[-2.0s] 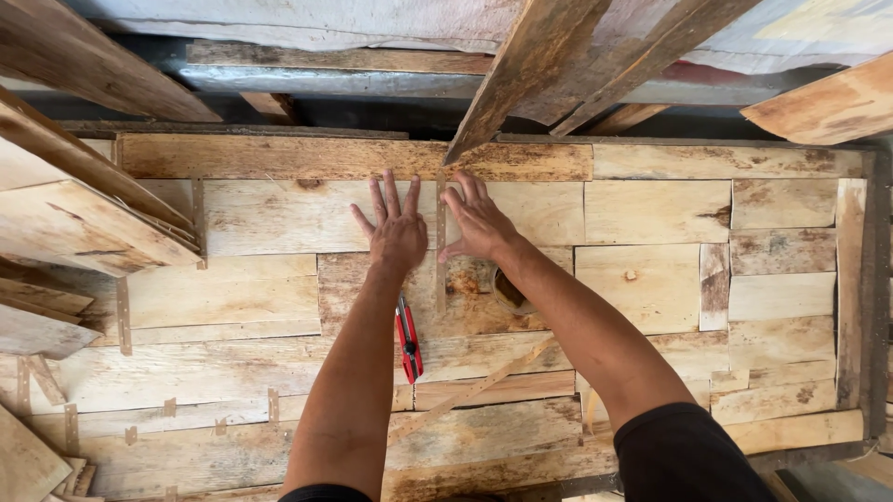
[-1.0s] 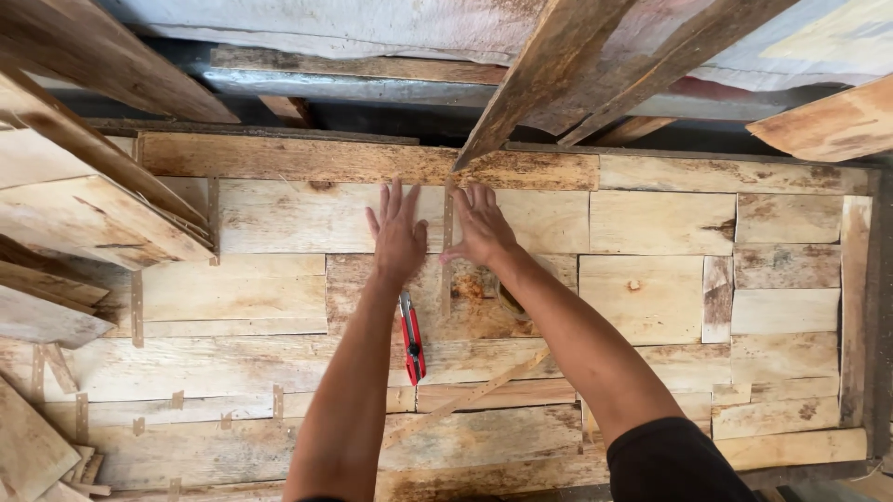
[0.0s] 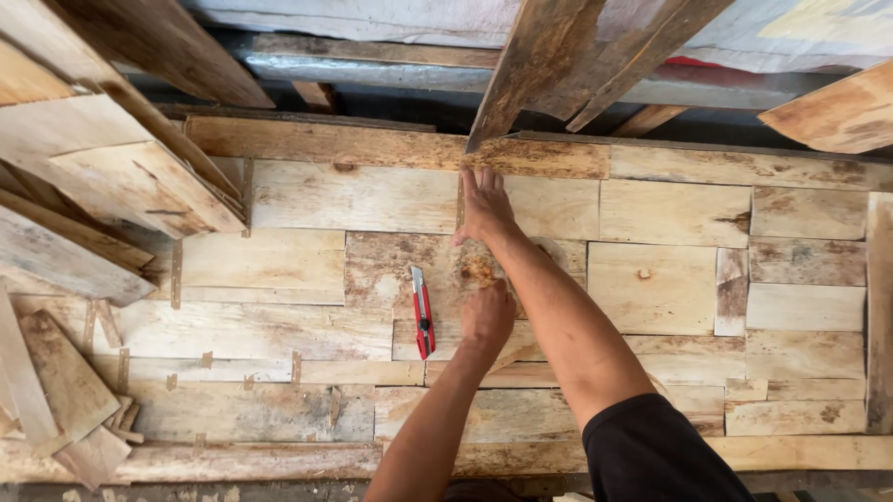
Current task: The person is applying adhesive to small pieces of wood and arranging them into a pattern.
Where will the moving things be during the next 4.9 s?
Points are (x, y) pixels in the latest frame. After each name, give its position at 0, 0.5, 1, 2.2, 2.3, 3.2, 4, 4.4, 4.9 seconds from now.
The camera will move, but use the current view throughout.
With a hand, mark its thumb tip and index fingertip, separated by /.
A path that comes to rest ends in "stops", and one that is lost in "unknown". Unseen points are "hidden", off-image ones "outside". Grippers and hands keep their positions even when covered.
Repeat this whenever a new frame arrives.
short piece of brown paper tape: hidden (467, 268) (522, 266) (515, 256) (518, 254) (516, 260) (515, 260) (353, 268) (323, 262)
left hand: (504, 291)/(499, 297) (470, 287)/(471, 296) (513, 276)/(513, 281) (499, 268)/(493, 262) (502, 260)/(493, 254) (498, 265)/(489, 255) (491, 267)/(487, 260) (345, 282)/(348, 277) (313, 288)/(312, 289)
right hand: (452, 249)/(463, 168) (469, 228)/(476, 196) (527, 252)/(530, 249) (509, 258)/(536, 237) (510, 257)/(535, 237) (518, 254)/(537, 236) (540, 250)/(543, 245) (472, 280)/(471, 270) (353, 282)/(348, 266)

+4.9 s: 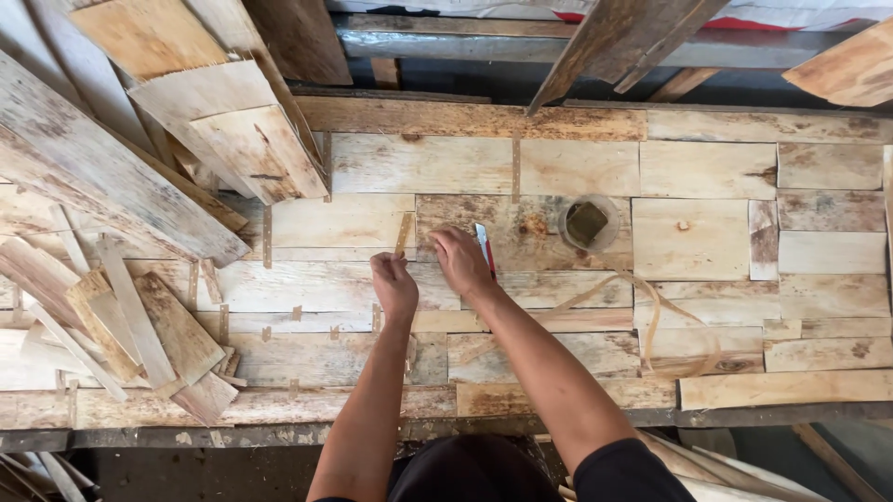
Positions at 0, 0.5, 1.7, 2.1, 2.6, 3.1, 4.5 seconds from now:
short piece of brown paper tape: (403, 233) (399, 213) (407, 215) (406, 216) (404, 213) (405, 213) (403, 221)
left hand: (395, 255)/(394, 257) (391, 232)/(392, 237) (401, 228)/(403, 237) (400, 230)/(401, 237) (400, 230)/(399, 237) (403, 228)/(401, 234) (391, 250)/(383, 224)
right hand: (435, 247)/(430, 233) (415, 217)/(418, 215) (404, 193)/(413, 196) (402, 194)/(414, 199) (401, 189)/(418, 195) (400, 200)/(420, 200) (397, 224)/(416, 202)

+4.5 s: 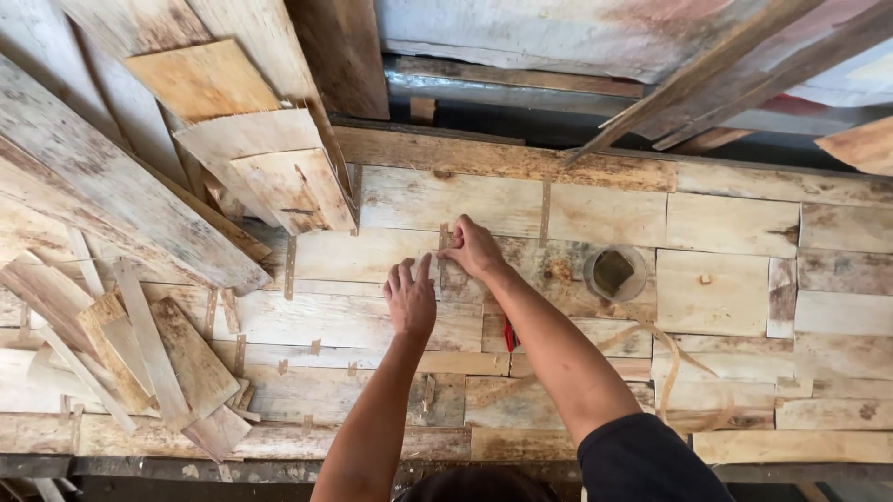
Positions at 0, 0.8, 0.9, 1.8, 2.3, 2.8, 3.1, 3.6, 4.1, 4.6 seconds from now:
long curling strip of brown paper tape: (647, 325) (647, 325) (647, 325) (647, 325) (655, 323) (650, 314) (637, 302) (657, 320) (652, 314) (628, 298)
left hand: (431, 283)/(425, 258) (430, 279)/(426, 251) (434, 278)/(423, 251) (437, 281)/(429, 251) (505, 298)/(503, 285) (597, 358)/(592, 336) (593, 344)/(592, 337) (604, 350)/(606, 340) (501, 346)/(497, 335) (490, 328)/(481, 297)
right hand: (437, 257)/(458, 237) (435, 238)/(458, 230) (435, 255)/(455, 235) (470, 257)/(475, 242) (633, 323)/(636, 311) (601, 341)/(601, 334) (605, 341)/(598, 338) (618, 323)/(607, 329) (613, 321)/(617, 302) (581, 312)/(584, 291)

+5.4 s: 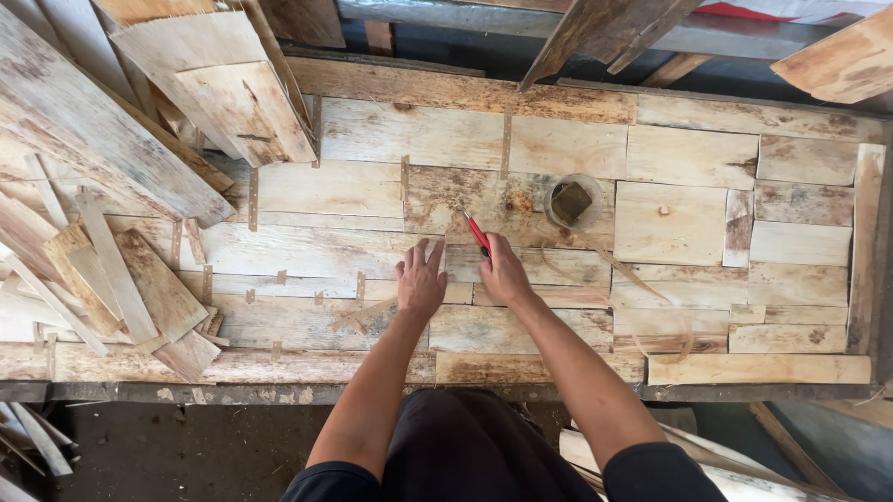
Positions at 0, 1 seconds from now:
red utility knife: (477, 233) (459, 252)
right hand: (485, 259)/(483, 236) (475, 276)/(463, 247)

